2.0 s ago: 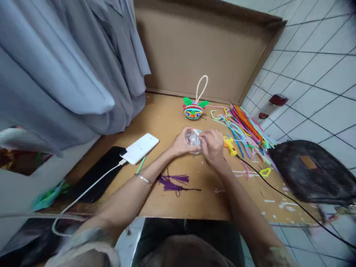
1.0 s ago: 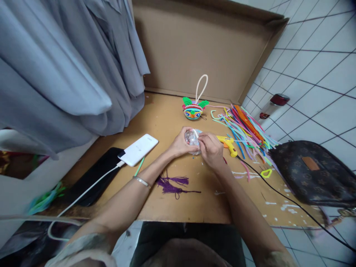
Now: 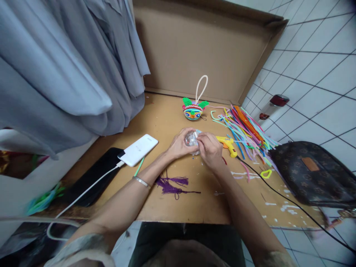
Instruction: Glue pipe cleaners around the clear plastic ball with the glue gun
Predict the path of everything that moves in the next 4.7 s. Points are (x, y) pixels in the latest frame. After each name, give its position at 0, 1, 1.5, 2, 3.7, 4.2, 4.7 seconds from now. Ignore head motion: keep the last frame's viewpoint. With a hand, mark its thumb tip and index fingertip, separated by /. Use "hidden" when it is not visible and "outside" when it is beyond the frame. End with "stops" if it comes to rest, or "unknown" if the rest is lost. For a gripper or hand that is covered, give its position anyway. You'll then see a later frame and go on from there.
left hand: (197, 148)/(195, 132) (196, 140)/(190, 130) (199, 149)/(191, 130) (198, 147)/(190, 131) stops
right hand: (199, 141)/(194, 141) (195, 150)/(200, 131) (195, 148)/(199, 133) (194, 152)/(198, 131) (254, 146)/(259, 144) unknown

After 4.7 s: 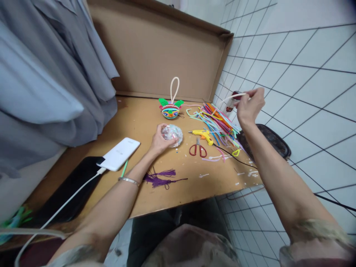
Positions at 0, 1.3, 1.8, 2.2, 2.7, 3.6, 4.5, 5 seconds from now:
yellow glue gun: (204, 134) (200, 131) (204, 127) (197, 122) (208, 128) stops
pale peach pipe cleaner: (229, 98) (180, 149) stops
left hand: (177, 139)/(168, 127) (176, 138)/(167, 126) (179, 140)/(170, 127) (179, 141)/(171, 127) (179, 141)/(171, 128) (183, 146)/(180, 130) stops
right hand: (250, 95)/(245, 91) (197, 131)/(204, 130) (203, 131)/(208, 130) (196, 130)/(201, 124) (207, 133)/(212, 132) (184, 134)/(181, 133) (184, 132)/(181, 135) (182, 133)/(179, 135)

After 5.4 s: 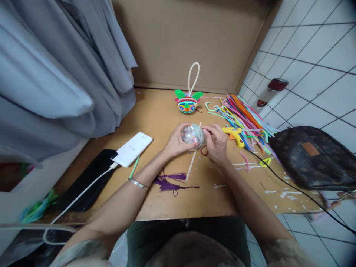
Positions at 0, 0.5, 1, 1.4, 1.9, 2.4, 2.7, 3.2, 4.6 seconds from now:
yellow glue gun: (234, 133) (234, 133) (230, 132) (236, 125) (217, 121) (213, 122) stops
right hand: (204, 131)/(199, 131) (200, 136)/(193, 135) (228, 137)/(237, 136) (232, 132)/(238, 132) (215, 130)/(219, 129) (213, 131)/(217, 130) (213, 132)/(216, 131) (213, 131)/(215, 130) (213, 132)/(217, 135)

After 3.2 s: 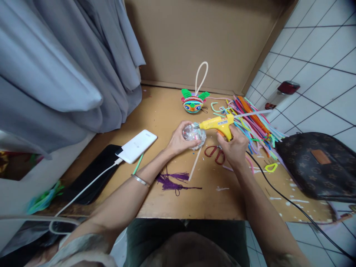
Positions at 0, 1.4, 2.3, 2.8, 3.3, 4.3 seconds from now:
right hand: (219, 132)/(221, 132) (219, 133)/(222, 136) (217, 132)/(221, 137) (218, 133)/(222, 138) stops

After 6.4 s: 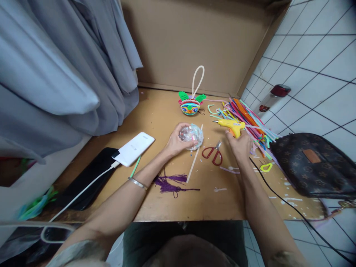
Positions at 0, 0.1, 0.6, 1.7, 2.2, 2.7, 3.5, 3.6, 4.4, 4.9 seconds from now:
yellow glue gun: (233, 125) (234, 129) (235, 137) stops
pale peach pipe cleaner: (196, 155) (196, 155) (195, 154) (226, 152) (229, 162) (220, 169) (223, 164) (226, 161) (213, 173) (224, 166)
right hand: (226, 131)/(233, 133) (228, 134)/(237, 134) (207, 136)/(204, 134) (210, 136)/(211, 136) (208, 142)/(209, 141) (202, 144)/(201, 142) (202, 141)/(202, 141) (204, 140)/(204, 141) (200, 145)/(196, 144) (202, 142)/(200, 142)

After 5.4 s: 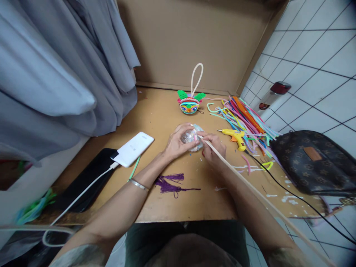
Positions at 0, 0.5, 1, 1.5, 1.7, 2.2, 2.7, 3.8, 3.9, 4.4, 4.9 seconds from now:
pale peach pipe cleaner: (231, 168) (231, 165) (234, 162) (236, 161) (236, 161) (235, 161) (226, 171) (230, 170) (230, 170) (216, 159) (205, 165)
left hand: (199, 142)/(195, 130) (199, 142)/(195, 130) (198, 142)/(195, 130) (198, 144)/(195, 130) (199, 149)/(195, 130) (198, 150)/(196, 130) (198, 150)/(196, 131) (199, 150)/(197, 131) (199, 149)/(197, 131) (195, 141)/(187, 125) (194, 141)/(186, 126)
right hand: (202, 142)/(200, 141) (204, 141)/(202, 141) (204, 140)/(202, 140) (204, 140)/(201, 140) (204, 140)/(201, 140) (203, 140)/(200, 140) (201, 141)/(197, 139) (202, 140)/(197, 139) (202, 140)/(197, 138) (224, 133)/(228, 128) (231, 139)/(241, 140)

